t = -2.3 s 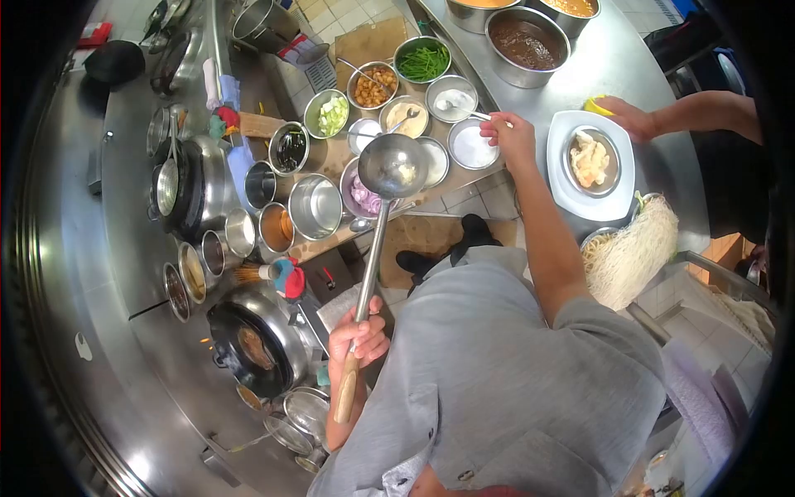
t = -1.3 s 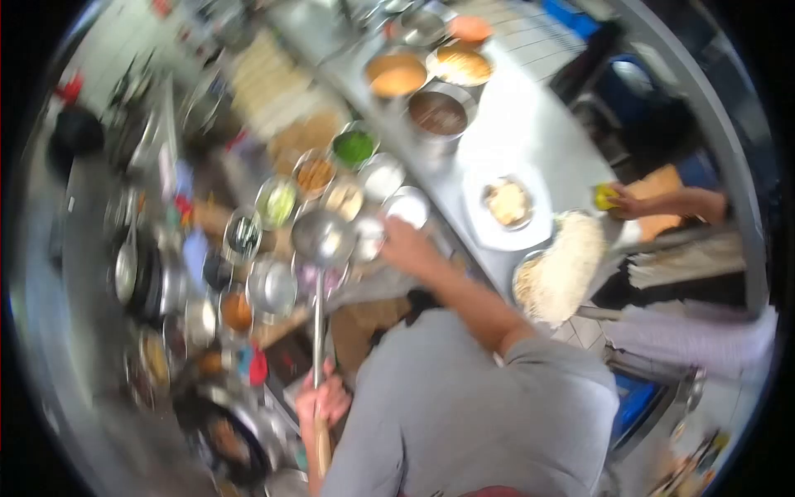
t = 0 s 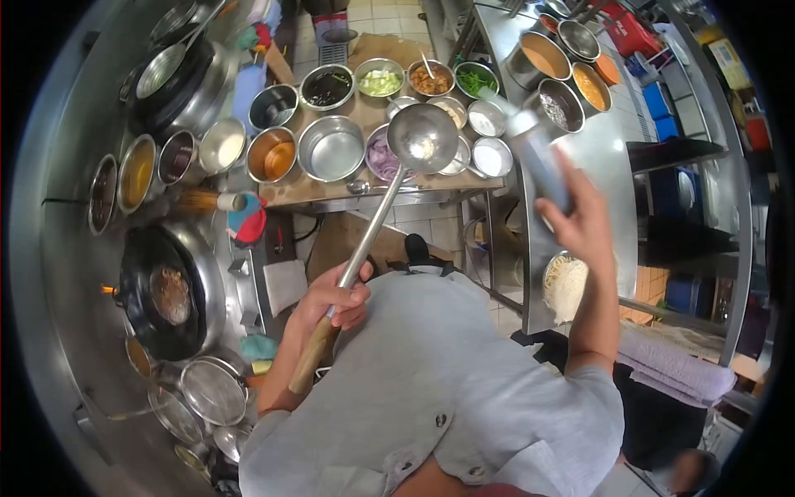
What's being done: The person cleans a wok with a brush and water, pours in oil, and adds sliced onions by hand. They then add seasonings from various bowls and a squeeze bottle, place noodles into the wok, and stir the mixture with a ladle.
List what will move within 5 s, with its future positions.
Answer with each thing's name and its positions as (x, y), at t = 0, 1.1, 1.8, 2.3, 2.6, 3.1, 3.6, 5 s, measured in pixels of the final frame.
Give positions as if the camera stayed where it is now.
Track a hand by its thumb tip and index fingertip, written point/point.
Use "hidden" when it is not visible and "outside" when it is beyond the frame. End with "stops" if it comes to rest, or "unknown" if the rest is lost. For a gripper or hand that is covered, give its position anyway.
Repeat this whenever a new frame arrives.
long steel ladle with wooden handle: (379, 217) (420, 211) (474, 182) (462, 203) (459, 207) (427, 207) (398, 218) (439, 203)
clear squeeze bottle with white cap: (537, 155) (532, 193) (684, 205) hidden hidden hidden hidden hidden
dark sauce squeeze bottle with blue cap: hidden hidden hidden hidden hidden (686, 177) (505, 160) (545, 183)
left hand: (358, 298)/(364, 275) (384, 290)/(396, 265) (406, 286)/(425, 256) (398, 279)/(416, 261) (395, 285)/(416, 264) (385, 299)/(397, 270) (370, 312)/(380, 280) (392, 299)/(404, 269)
right hand: (544, 204)/(558, 149) (547, 233)/(552, 186) (659, 215)/(698, 210) unknown

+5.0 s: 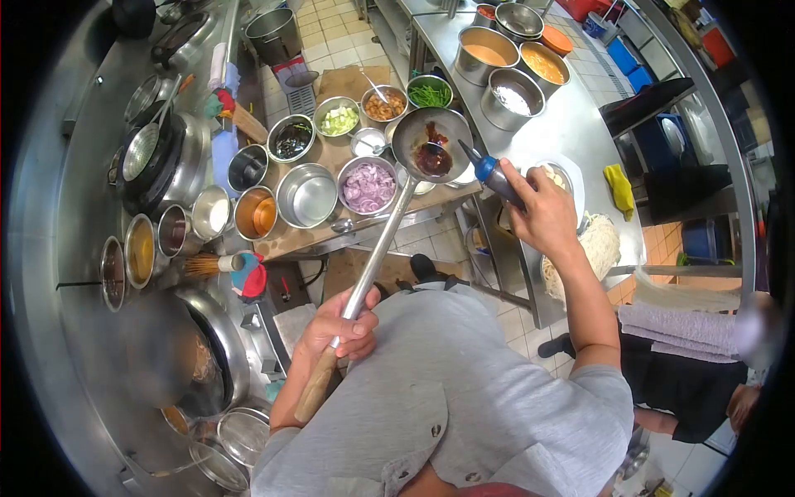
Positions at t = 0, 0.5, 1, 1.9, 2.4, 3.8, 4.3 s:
long steel ladle with wooden handle: (388, 232) (409, 222) (379, 234) (198, 362) (195, 351) (173, 342) (179, 410)
dark sauce squeeze bottle with blue cap: (499, 180) (578, 158) hidden hidden hidden hidden hidden
red and blue cloth: (248, 275) (248, 275) (248, 275) (248, 275) (248, 275) (220, 320) (227, 308)
left hand: (361, 330)/(370, 300) (373, 330)/(383, 299) (366, 330)/(373, 299) (211, 350)/(214, 339) (300, 287)/(288, 287) (221, 346)/(210, 344) (216, 360)/(215, 359)
right hand: (519, 207)/(506, 162) (566, 177)/(600, 134) unknown

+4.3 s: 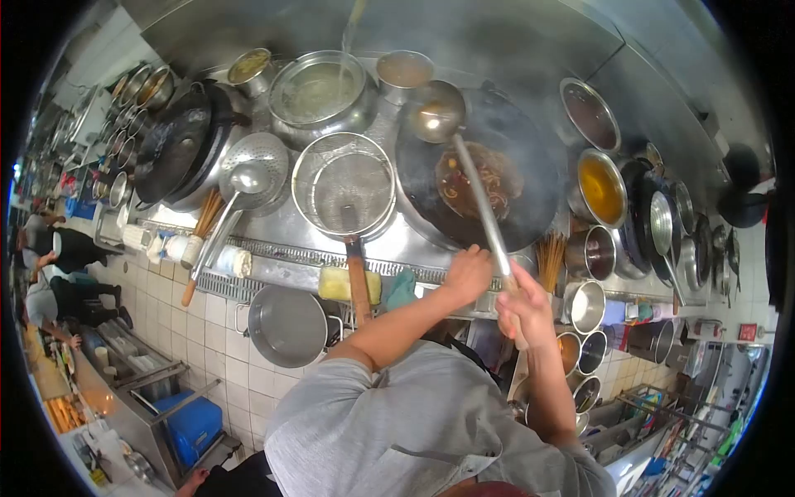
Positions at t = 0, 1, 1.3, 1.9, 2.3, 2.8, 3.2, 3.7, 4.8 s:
long steel ladle with wooden handle: (479, 199) (327, 146) (337, 157) (492, 215) (546, 233) (590, 288) (586, 294) (525, 240) (379, 255)
left hand: (488, 269)/(487, 263) (491, 263)/(489, 258) (492, 262)/(487, 260) (492, 268)/(488, 262) (497, 261)/(488, 261) (497, 262)/(487, 261) (495, 263)/(487, 262) (495, 263)/(487, 262) (385, 292)/(371, 262)
right hand: (501, 295)/(504, 258) (346, 164)/(337, 165) (361, 190)/(368, 193) (509, 303)/(505, 263) (529, 311)/(540, 279) (559, 368)/(570, 338) (546, 379)/(562, 349) (519, 314)/(537, 281) (354, 318)/(356, 314)

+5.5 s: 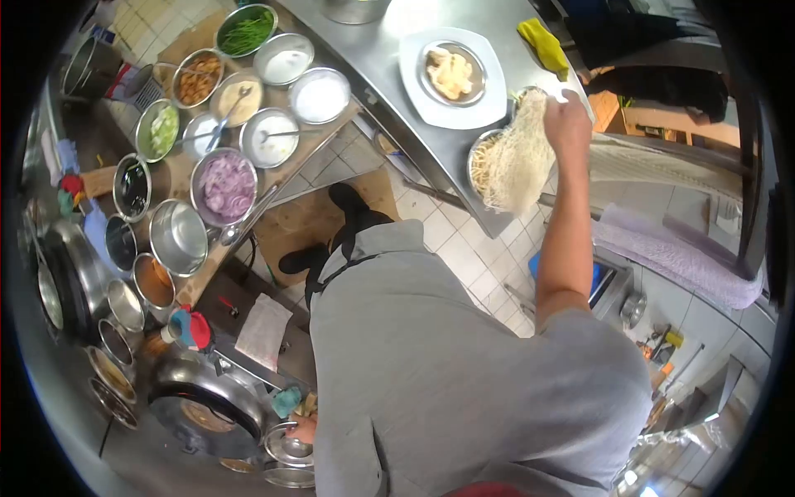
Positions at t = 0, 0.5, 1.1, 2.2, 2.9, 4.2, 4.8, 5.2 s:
bundle of white rice noodles: (522, 155) (524, 151) (544, 155) (192, 484) (194, 476) (213, 468) (203, 449) (205, 445)
left hand: (291, 413)/(286, 428) (260, 379)/(248, 381) (259, 356)/(249, 355) (213, 476)/(204, 469) (235, 467)/(244, 456) (228, 454)/(224, 467) (217, 433)/(216, 432) (219, 428)/(218, 424)
right hand: (552, 96)/(561, 95) (558, 137)/(557, 145) (586, 145)/(579, 142) outside (175, 462)/(176, 461) (198, 421)/(210, 433) (204, 421)/(203, 424) (206, 418)/(206, 418)

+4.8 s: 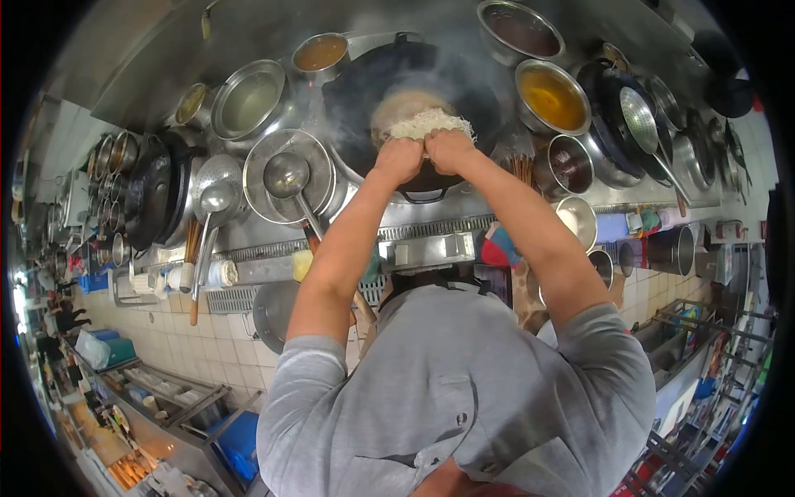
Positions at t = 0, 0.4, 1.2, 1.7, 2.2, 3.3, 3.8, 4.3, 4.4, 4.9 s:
left hand: (416, 157)/(415, 153) (414, 162)/(415, 160) (412, 166)/(415, 162) (415, 167)/(415, 162) (412, 156)/(412, 153) (414, 158)/(413, 155) (419, 159)/(420, 146) (333, 314)/(338, 323) (332, 324)/(340, 329) (336, 317)/(340, 316)
right hand: (440, 158)/(435, 146) (439, 165)/(435, 160) (436, 165)/(434, 162) (436, 166)/(435, 162) (441, 158)/(438, 153) (436, 158)/(436, 157) (443, 154)/(440, 153) (439, 207)/(432, 204) (425, 264)/(420, 267) (350, 279)/(356, 299)

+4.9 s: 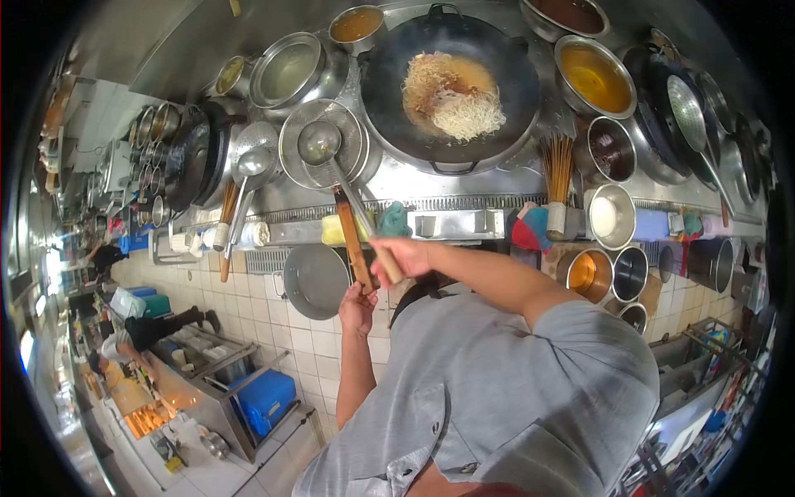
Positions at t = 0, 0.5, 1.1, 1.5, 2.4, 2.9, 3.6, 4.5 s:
long steel ladle with wooden handle: (349, 196) (356, 188) (450, 171) (473, 135) (526, 139) (526, 138) (503, 157) (516, 162)
left hand: (356, 283)/(361, 282) (339, 296)/(348, 304) (362, 306)/(363, 315) (367, 296)/(370, 310) (365, 294)/(374, 308) (369, 291)/(377, 305) (368, 290)/(376, 302) (363, 297)/(373, 311)
right hand: (370, 246)/(375, 267) (389, 254)/(384, 249) (489, 235)/(490, 199) (518, 188)/(512, 155) (560, 207)/(562, 174) (559, 208)/(562, 176) (543, 227)/(541, 193) (559, 232)/(559, 197)

